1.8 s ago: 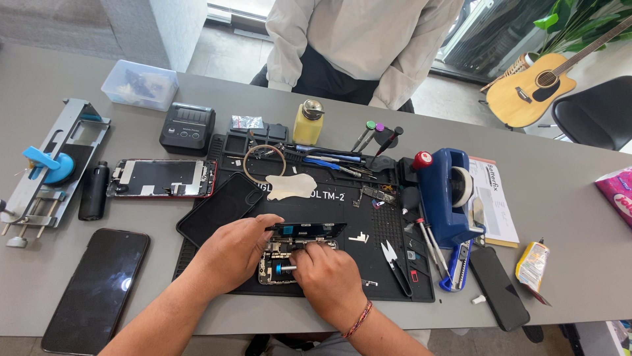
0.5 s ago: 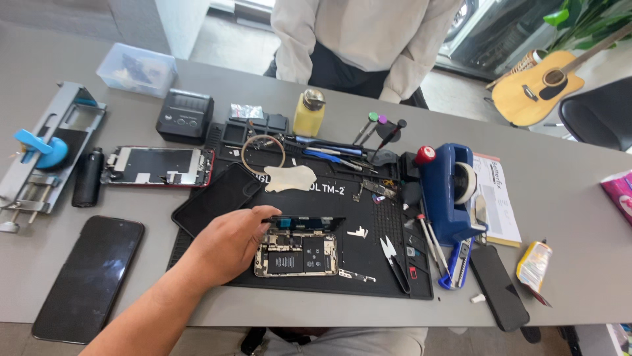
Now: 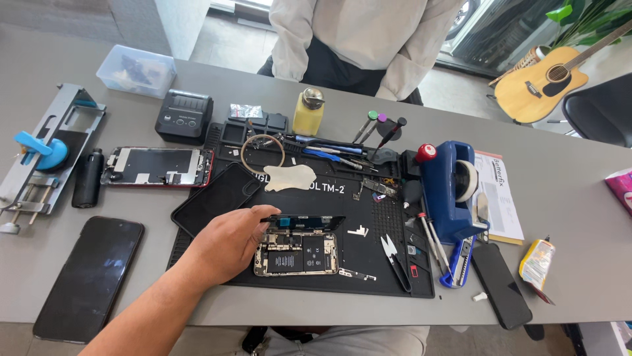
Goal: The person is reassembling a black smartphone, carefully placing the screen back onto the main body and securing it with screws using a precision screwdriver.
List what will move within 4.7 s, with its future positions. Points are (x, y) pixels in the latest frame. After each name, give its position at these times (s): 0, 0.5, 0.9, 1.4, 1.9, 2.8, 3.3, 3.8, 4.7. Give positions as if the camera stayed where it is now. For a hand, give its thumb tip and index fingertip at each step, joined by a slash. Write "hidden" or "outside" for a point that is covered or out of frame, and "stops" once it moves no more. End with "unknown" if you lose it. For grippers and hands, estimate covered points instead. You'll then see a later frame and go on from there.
precision screwdriver with blue cap: hidden hidden (325, 317) (300, 300) (297, 302) (298, 305) (292, 303) (299, 306) (289, 303)
right hand: (366, 166)/(365, 173) (363, 346)/(347, 350) (327, 295)/(315, 286) (308, 288)/(299, 275) (307, 292)/(296, 275) (309, 293)/(296, 276) (307, 297)/(293, 273) (313, 301)/(299, 278) (301, 293)/(294, 278)

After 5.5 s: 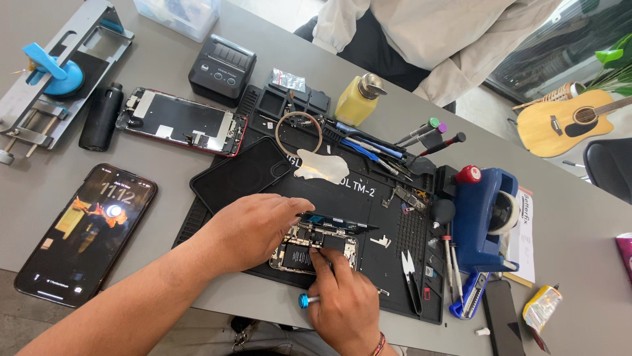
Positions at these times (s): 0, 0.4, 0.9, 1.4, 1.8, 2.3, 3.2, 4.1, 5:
precision screwdriver with blue cap: (310, 300) (306, 303) (305, 302) (302, 303) (304, 304) (302, 304) (306, 308) (297, 304) (388, 316)
right hand: (322, 290)/(314, 255) (321, 291)/(313, 255) (319, 290)/(314, 255) (315, 291)/(314, 255) (315, 295)/(315, 256) (317, 293)/(314, 257) (319, 302)/(309, 278) (312, 296)/(307, 276) (394, 309)/(388, 301)

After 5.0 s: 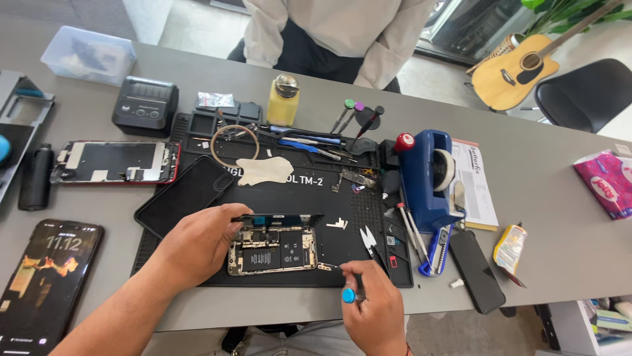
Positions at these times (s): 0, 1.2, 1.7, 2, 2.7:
precision screwdriver with blue cap: (348, 290) (268, 294) (273, 301) (274, 302) (276, 296)
right hand: (352, 281)/(344, 276) (279, 276)/(264, 269) (284, 281)/(268, 275) (288, 282)/(271, 278) (295, 281)/(277, 277)

